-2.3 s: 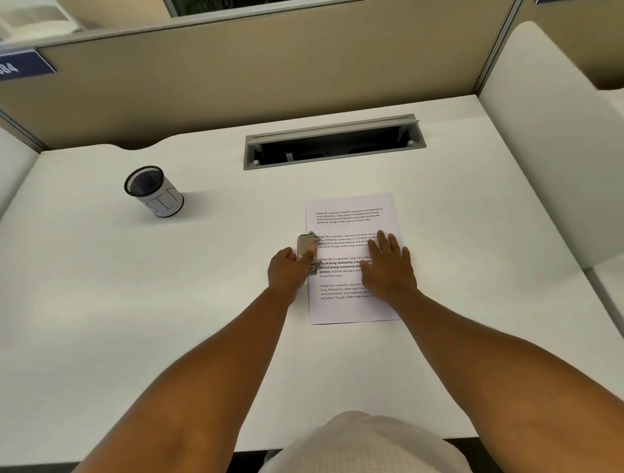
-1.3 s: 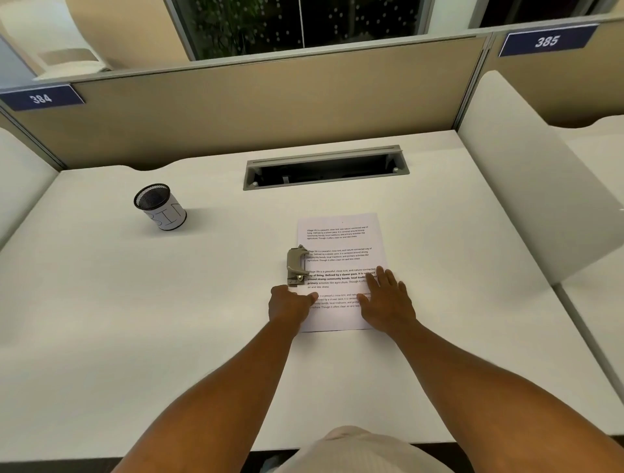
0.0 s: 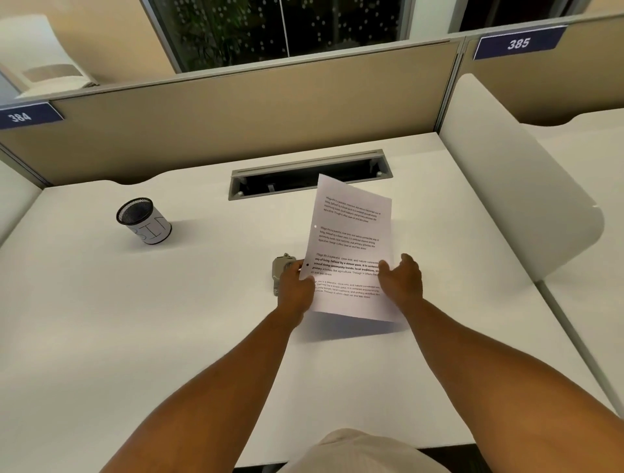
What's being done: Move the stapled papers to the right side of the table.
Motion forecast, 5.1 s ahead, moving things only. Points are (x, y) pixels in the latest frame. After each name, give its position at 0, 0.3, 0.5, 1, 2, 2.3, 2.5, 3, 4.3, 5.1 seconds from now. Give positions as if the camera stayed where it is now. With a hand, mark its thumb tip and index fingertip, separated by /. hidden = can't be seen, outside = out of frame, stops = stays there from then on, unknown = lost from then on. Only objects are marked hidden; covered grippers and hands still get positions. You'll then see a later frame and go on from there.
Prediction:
printed white paper sheets: (350, 251) (348, 242) (346, 241) (346, 235) (351, 239) (369, 240) (383, 236) (414, 228) (436, 217) (440, 219)
left hand: (308, 280)/(314, 265) (306, 275)/(308, 259) (307, 266)/(304, 257) (299, 248)/(301, 253) (310, 239)/(313, 239) (328, 235)/(330, 232) (344, 231)/(345, 227) (380, 220)/(378, 216) (420, 225)/(392, 203) (408, 228)/(385, 206)
right hand: (382, 261)/(403, 257) (384, 251)/(390, 250) (386, 249)/(385, 245) (384, 245)/(383, 240) (392, 242)/(391, 238) (414, 237)/(407, 232) (430, 228)/(425, 225) (468, 220)/(465, 212) (472, 212)/(476, 207) (442, 214)/(448, 209)

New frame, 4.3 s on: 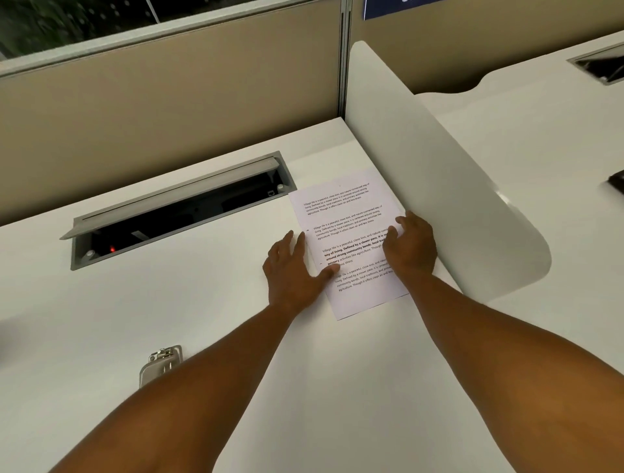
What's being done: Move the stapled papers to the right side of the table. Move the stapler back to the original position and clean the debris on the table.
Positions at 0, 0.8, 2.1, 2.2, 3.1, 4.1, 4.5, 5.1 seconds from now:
metal hole punch (stapler): (160, 371) (160, 371) (160, 371) (160, 371) (162, 382) (109, 386) (32, 408) outside
left hand: (335, 263)/(298, 233) (320, 275)/(288, 243) (146, 373)/(125, 344) (143, 380)/(122, 353) (140, 389)/(151, 393) (77, 398)/(97, 397) outside/(20, 423) outside
right hand: (395, 229)/(398, 219) (360, 244)/(366, 232) (233, 345)/(243, 313) (228, 353)/(238, 320) (212, 387)/(227, 347) (206, 385)/(220, 348) (202, 383)/(215, 346) (199, 378)/(211, 341)

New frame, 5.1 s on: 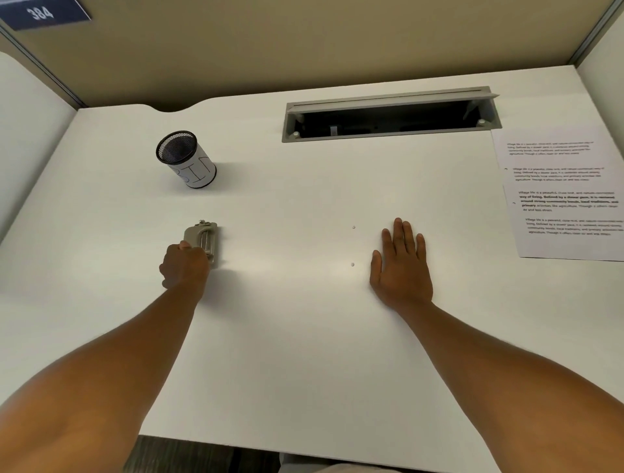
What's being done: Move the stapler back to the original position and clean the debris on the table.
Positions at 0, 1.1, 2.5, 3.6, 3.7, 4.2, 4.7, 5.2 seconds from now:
left hand: (179, 246)/(186, 252) (179, 251)/(185, 254) (341, 249)/(341, 251) (357, 261)/(354, 259) (355, 261)/(353, 262) (346, 262)/(351, 266) (308, 249)/(315, 251) (266, 227)/(278, 222)
right hand: (380, 254)/(389, 232) (380, 253)/(389, 232) (357, 228)/(357, 227) (364, 236)/(356, 236) (364, 237)/(357, 236) (369, 246)/(362, 244) (377, 230)/(366, 232) (331, 215)/(321, 217)

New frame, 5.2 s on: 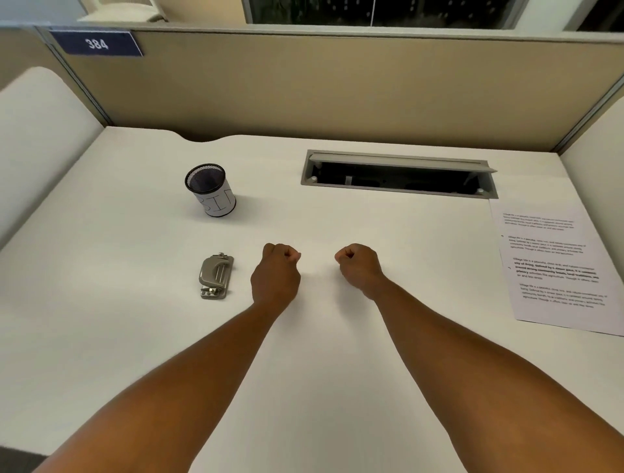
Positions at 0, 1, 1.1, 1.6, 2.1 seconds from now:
left hand: (284, 264)/(295, 261) (198, 183)/(201, 186) (193, 177)/(194, 180) (190, 172)/(195, 174) (195, 168)/(191, 177)
right hand: (345, 259)/(336, 260) (225, 184)/(224, 189) (218, 177)/(216, 182) (208, 172)/(206, 175) (210, 170)/(206, 172)

